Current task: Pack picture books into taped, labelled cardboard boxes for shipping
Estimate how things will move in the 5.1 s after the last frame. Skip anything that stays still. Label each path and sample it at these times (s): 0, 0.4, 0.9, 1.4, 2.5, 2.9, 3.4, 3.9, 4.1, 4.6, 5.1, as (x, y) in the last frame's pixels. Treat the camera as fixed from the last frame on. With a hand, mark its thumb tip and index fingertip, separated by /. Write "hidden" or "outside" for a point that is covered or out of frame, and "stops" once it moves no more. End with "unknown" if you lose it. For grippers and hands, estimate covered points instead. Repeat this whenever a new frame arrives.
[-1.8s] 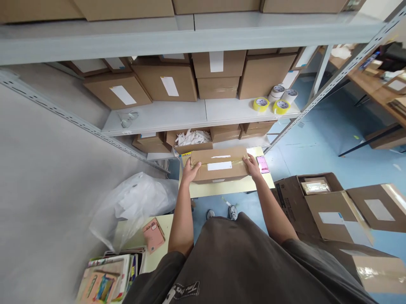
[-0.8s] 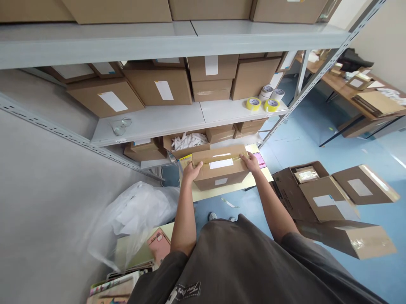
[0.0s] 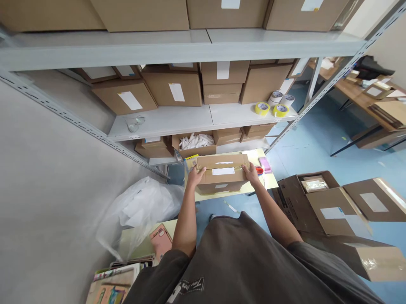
brown cardboard box with white labels: (222, 173) (214, 171) (220, 168) (222, 175) (223, 178) (225, 177) (231, 179) (238, 181) (238, 182) (241, 184) (241, 184)
orange and blue tape dispenser: (259, 171) (259, 171) (259, 171) (259, 171) (259, 171) (254, 168) (263, 157) (244, 172) stops
left hand: (204, 167)/(201, 166) (197, 166)/(194, 166) (203, 162)/(199, 161) (205, 169)/(202, 168) (208, 174)/(204, 173) (211, 175)/(205, 175) (216, 173)/(210, 172) (223, 171)/(212, 169) (219, 169)/(211, 167) (229, 164)/(227, 169) (218, 165)/(217, 170)
right hand: (242, 165)/(244, 162) (234, 161)/(235, 158) (238, 157)/(239, 154) (241, 164)/(242, 161) (261, 166)/(258, 161) (254, 175)/(253, 171) (261, 162)/(258, 160) (241, 173)/(245, 171) stops

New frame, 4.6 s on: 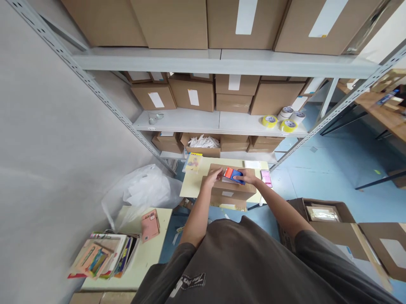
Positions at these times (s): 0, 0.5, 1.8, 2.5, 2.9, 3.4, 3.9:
brown cardboard box with white labels: (231, 188) (231, 188) (232, 187) (234, 185) (234, 185) (235, 183) (225, 179)
orange and blue tape dispenser: (233, 176) (231, 174) (223, 172) (275, 179) (290, 185) (263, 184) (253, 179)
left hand: (224, 167)/(222, 172) (213, 165)/(211, 169) (212, 171)/(214, 172) (214, 171)/(215, 173) (215, 170)/(215, 172) (214, 170)/(215, 172) (205, 168)/(206, 170)
right hand: (234, 178)/(239, 177) (230, 177)/(236, 176) (221, 177)/(229, 176) (271, 181)/(279, 183) (287, 187)/(294, 188) (261, 185)/(265, 187) (252, 183)/(254, 183)

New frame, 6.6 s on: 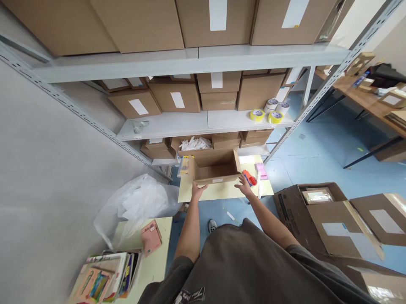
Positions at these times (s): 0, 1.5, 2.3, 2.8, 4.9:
brown cardboard box with white labels: (214, 168) (215, 164) (218, 164) (224, 166) (226, 169)
left hand: (209, 184)/(198, 177) (207, 180)/(205, 176) (210, 183)/(207, 182) (226, 185)/(216, 179) (179, 166)/(178, 165)
right hand: (234, 185)/(238, 174) (229, 171)/(233, 154) (232, 160)/(231, 150) (233, 171)/(239, 164) (191, 162)/(195, 158)

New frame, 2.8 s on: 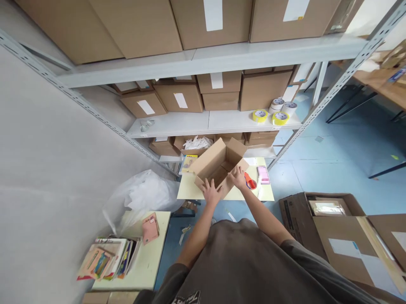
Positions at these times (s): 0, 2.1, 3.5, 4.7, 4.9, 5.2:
yellow picture book: (189, 162) (187, 164) (177, 152) (223, 163) (224, 164) (221, 174)
left hand: (220, 187)/(212, 179) (180, 164)/(179, 162) (167, 157)/(169, 155) (217, 167)/(214, 166) (216, 168)/(211, 164) (206, 167)/(202, 160)
right hand: (229, 173)/(236, 166) (190, 160)/(195, 157) (185, 148)/(180, 153) (229, 164)/(231, 164) (230, 165)/(233, 165) (236, 166)/(237, 163)

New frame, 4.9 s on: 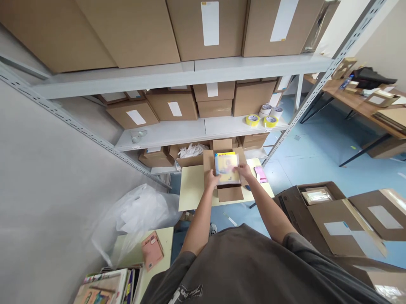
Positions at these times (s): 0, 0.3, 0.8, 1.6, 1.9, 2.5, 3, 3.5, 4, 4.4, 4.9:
brown cardboard box with white labels: (226, 176) (223, 170) (228, 169) (226, 168) (226, 167) (228, 168) (225, 169) (220, 169) stops
yellow picture book: (226, 168) (222, 177) stops
left hand: (221, 172)/(215, 169) (210, 172)/(205, 167) (219, 177)/(215, 168) (218, 194)/(222, 180) (221, 198)/(222, 181) (217, 182)/(215, 169) (214, 196)/(218, 182) (217, 193)/(214, 189) (213, 175)/(204, 166) (209, 155)/(207, 144) (209, 162)/(210, 157)
right hand: (234, 168)/(236, 167) (239, 169)/(239, 165) (245, 170)/(250, 164) (230, 188)/(229, 176) (231, 188)/(230, 175) (244, 177)/(250, 168) (241, 181)/(240, 176) (237, 191)/(236, 179) (233, 181)/(238, 177) (231, 182)/(236, 177) (231, 182)/(247, 175)

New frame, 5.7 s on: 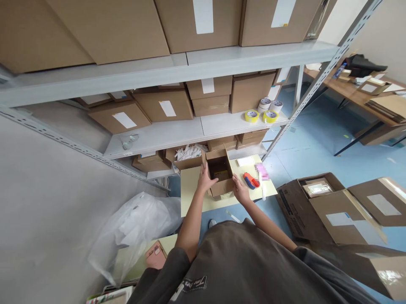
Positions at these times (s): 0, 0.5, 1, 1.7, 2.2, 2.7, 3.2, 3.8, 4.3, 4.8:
left hand: (218, 180)/(207, 164) (220, 185)/(215, 169) (221, 182)/(219, 174) (221, 186)/(219, 175) (220, 183)/(214, 171) (205, 177)/(205, 167) (211, 176)/(209, 167) (220, 170)/(214, 167) (242, 161)/(239, 163) (235, 161)/(237, 166)
right hand: (236, 187)/(231, 176) (235, 190)/(229, 176) (230, 192)/(224, 183) (228, 189)/(232, 179) (232, 178)/(230, 174) (231, 171)/(235, 166) (239, 164)/(236, 166) (239, 158)/(243, 160) stops

